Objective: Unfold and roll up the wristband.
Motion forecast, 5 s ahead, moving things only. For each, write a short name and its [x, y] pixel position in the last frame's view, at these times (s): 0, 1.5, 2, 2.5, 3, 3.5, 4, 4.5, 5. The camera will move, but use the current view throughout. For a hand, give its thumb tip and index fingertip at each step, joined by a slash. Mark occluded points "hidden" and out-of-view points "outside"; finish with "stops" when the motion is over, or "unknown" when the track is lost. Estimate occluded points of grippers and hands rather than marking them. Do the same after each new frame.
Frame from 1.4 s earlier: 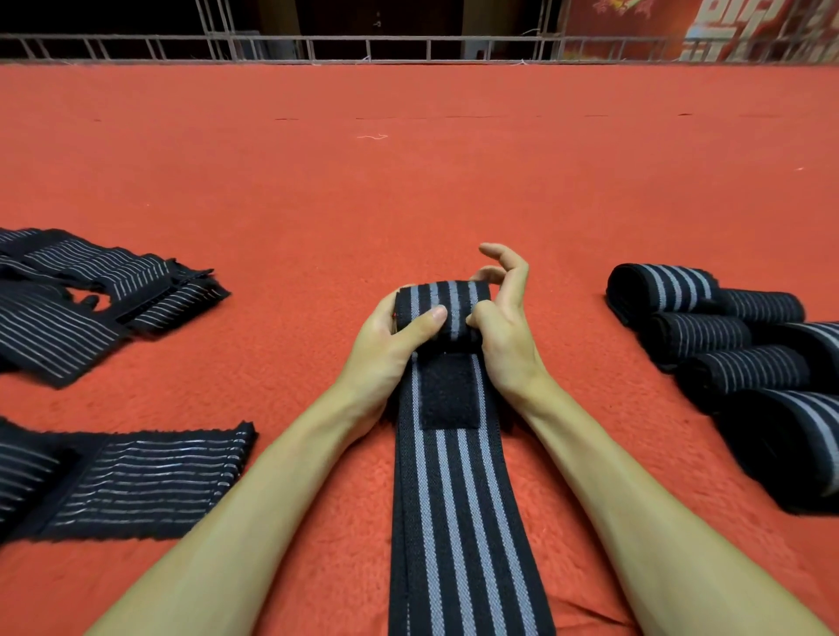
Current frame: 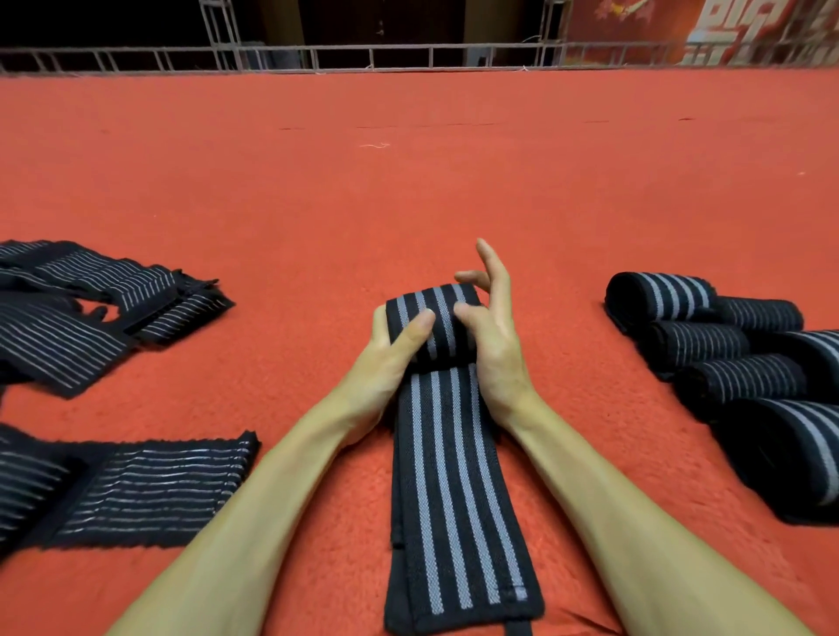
black wristband with wide grey stripes: [443, 393] [419, 339] [430, 334] [430, 326] [425, 328] [591, 373] [699, 448] [688, 450] [688, 450]
left hand: [431, 318]/[425, 308] [413, 315]/[404, 298] [419, 349]/[415, 291] [413, 305]/[404, 291] [427, 333]/[408, 310] [600, 360]/[563, 348] [723, 434]/[651, 418] [448, 422]/[463, 403] [81, 488]/[112, 462]
right hand: [455, 303]/[465, 245] [418, 339]/[436, 266] [444, 283]/[434, 298] [429, 334]/[444, 280] [421, 368]/[439, 302] [627, 362]/[616, 348] [741, 328]/[715, 329] [547, 352]/[536, 319] [202, 439]/[265, 435]

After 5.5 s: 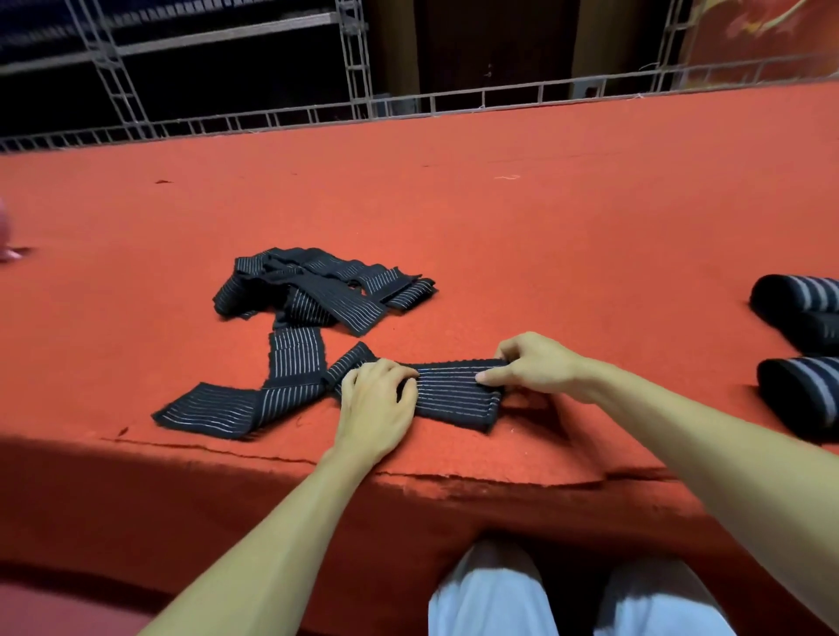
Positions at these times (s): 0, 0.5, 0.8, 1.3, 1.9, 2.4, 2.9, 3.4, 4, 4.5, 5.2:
black pinstriped wristband: [419, 389] [553, 408] [561, 417] [640, 339] outside [710, 426] [666, 454] [677, 464] stops
black pinstriped wristband: [269, 396] [269, 396] [269, 396] [269, 396] [269, 396] [269, 396] [269, 396] [269, 396] [302, 383] [329, 377] [561, 405]
left hand: [411, 375]/[417, 370] [567, 386]/[567, 380] [568, 395]/[564, 390] [574, 356]/[604, 359] outside [677, 369]/[669, 364] [633, 375]/[611, 358] [550, 365]/[561, 357] [272, 377]/[262, 389] [322, 377]/[307, 393] [452, 358]/[452, 354]
right hand: [476, 380]/[500, 377] [604, 399]/[624, 396] [626, 402]/[643, 388] [670, 279]/[679, 282] outside [718, 254]/[723, 251] [629, 321]/[636, 319] [594, 336]/[584, 318] [318, 370]/[334, 392] [348, 356]/[352, 360] [580, 387]/[598, 387]

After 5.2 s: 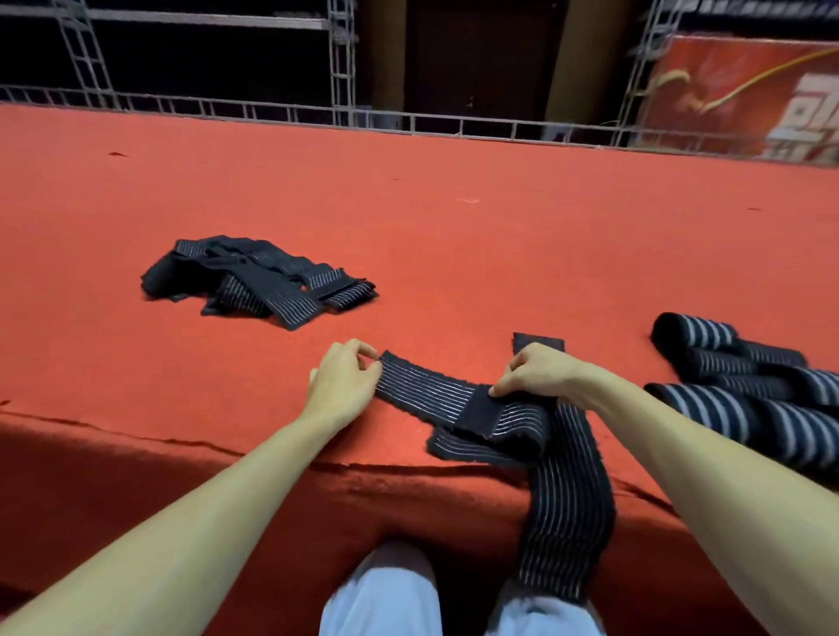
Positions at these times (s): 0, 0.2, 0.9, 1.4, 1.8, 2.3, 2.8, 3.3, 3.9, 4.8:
black pinstriped wristband: [572, 479] [572, 479] [572, 479] [572, 479] [572, 479] [572, 479] [572, 479] [572, 479] [560, 455] [612, 451]
black pinstriped wristband: [472, 413] [468, 422] [467, 428] [485, 341] [536, 338] [490, 457] [477, 468] [471, 464] stops
left hand: [374, 359]/[376, 355] [377, 368]/[359, 363] [413, 389]/[421, 387] [454, 334]/[493, 281] [534, 307]/[543, 287] [487, 372]/[492, 386] [475, 374]/[455, 384] [485, 383]/[473, 386] [545, 390]/[541, 385] [571, 385]/[574, 378]
right hand: [489, 397]/[506, 397] [488, 376]/[488, 374] [433, 377]/[436, 380] [510, 224]/[491, 172] [579, 150]/[575, 124] [509, 282]/[516, 280] [497, 346]/[505, 340] [537, 322]/[543, 327] [544, 342]/[554, 345] [575, 269]/[571, 288]

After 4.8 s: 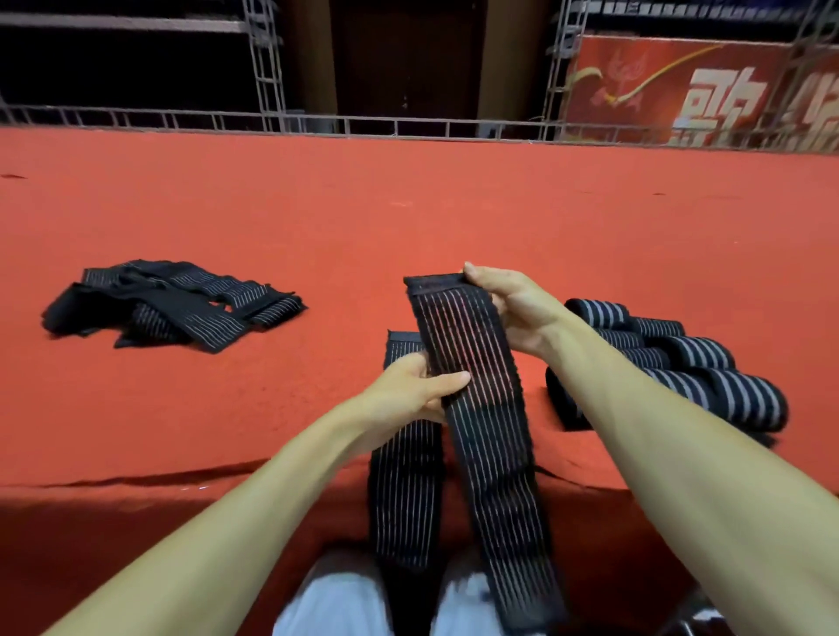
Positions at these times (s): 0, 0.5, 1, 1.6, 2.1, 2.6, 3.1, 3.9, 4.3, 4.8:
black pinstriped wristband: [488, 433] [409, 448] [406, 428] [408, 421] [408, 418] [429, 416] [442, 424] [437, 434] stops
black pinstriped wristband: [404, 472] [404, 472] [404, 472] [411, 440] [410, 434] [421, 427] [440, 433] [436, 447] stops
left hand: [468, 377]/[474, 369] [412, 384]/[413, 380] [389, 336]/[391, 341] [390, 328]/[394, 329] [393, 331]/[398, 328] [437, 279]/[443, 297] [424, 327]/[434, 336] [419, 345]/[425, 339] [418, 356]/[424, 351] [418, 359]/[425, 349]
right hand: [462, 271]/[458, 289] [441, 337]/[447, 338] [426, 347]/[434, 341] [419, 336]/[423, 331] [420, 334]/[421, 328] [461, 286]/[466, 276] [445, 316]/[446, 325] [438, 347]/[433, 343] [434, 359]/[435, 347] [437, 341]/[426, 359]

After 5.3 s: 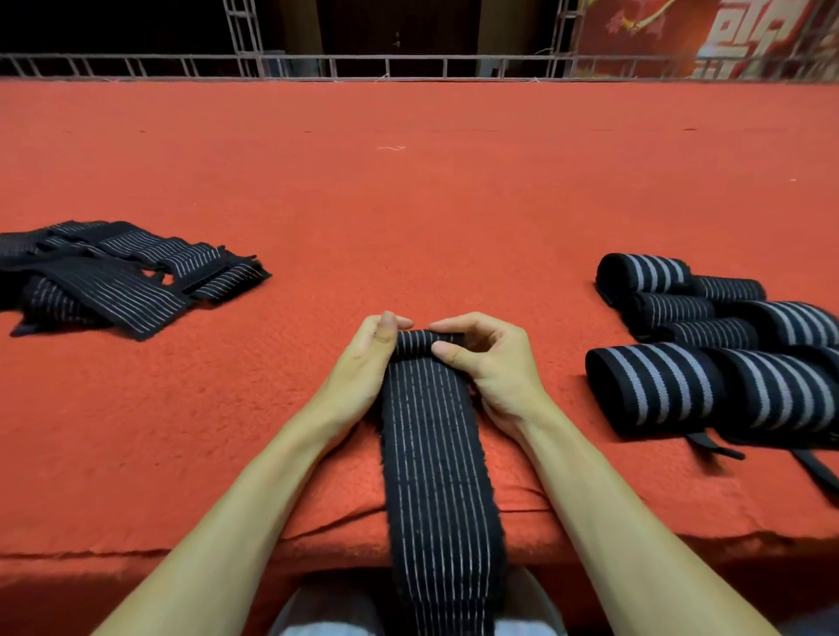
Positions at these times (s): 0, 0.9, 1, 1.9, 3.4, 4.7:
black pinstriped wristband: [438, 452] [433, 452] [431, 451] [434, 447] [433, 418] [409, 383]
black pinstriped wristband: [438, 452] [433, 452] [431, 451] [434, 447] [433, 418] [409, 383]
left hand: [392, 312]/[418, 324] [408, 350]/[410, 324] [409, 351]/[410, 326] [413, 352]/[414, 330] [409, 349]/[416, 322] [395, 340]/[405, 324]
right hand: [430, 349]/[431, 330] [434, 319]/[421, 335] [432, 325]/[419, 329] [440, 308]/[419, 329] [433, 312]/[425, 323] [418, 344]/[421, 325]

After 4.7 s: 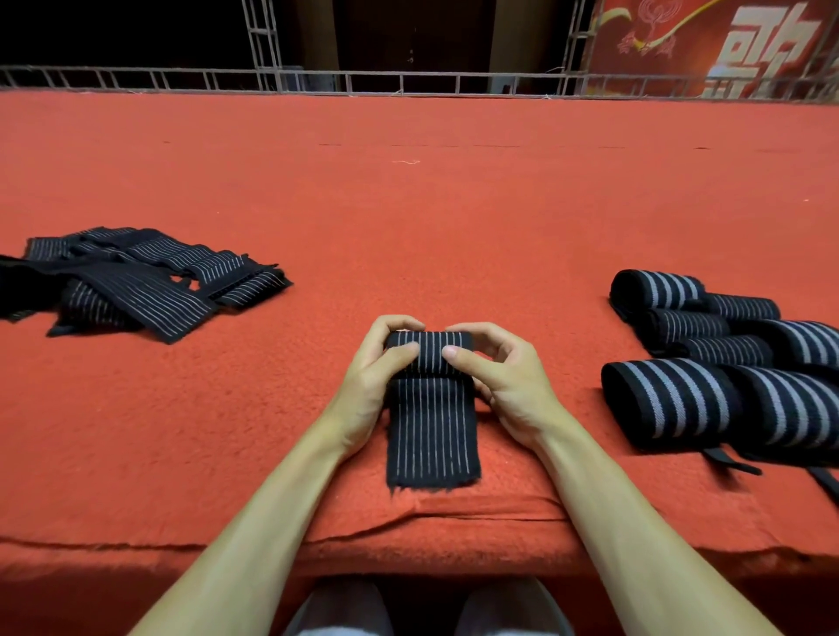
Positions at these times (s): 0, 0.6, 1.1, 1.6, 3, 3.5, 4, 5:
black pinstriped wristband: [431, 391] [452, 381] [434, 364] [447, 356] [635, 332] [628, 337] [621, 342] hidden
black pinstriped wristband: [431, 391] [452, 381] [434, 364] [447, 356] [635, 332] [628, 337] [621, 342] hidden
left hand: [420, 349]/[428, 334] [435, 328]/[435, 345] [431, 354]/[437, 328] [426, 330]/[431, 319] [573, 343]/[568, 327] [528, 320]/[536, 335] [183, 326]/[200, 327] [150, 351]/[158, 353]
right hand: [441, 353]/[442, 335] [459, 384]/[462, 343] [449, 334]/[436, 335] [444, 376]/[457, 336] [686, 300]/[682, 302] [617, 294]/[616, 297] [312, 313]/[321, 307] [251, 311]/[260, 319]

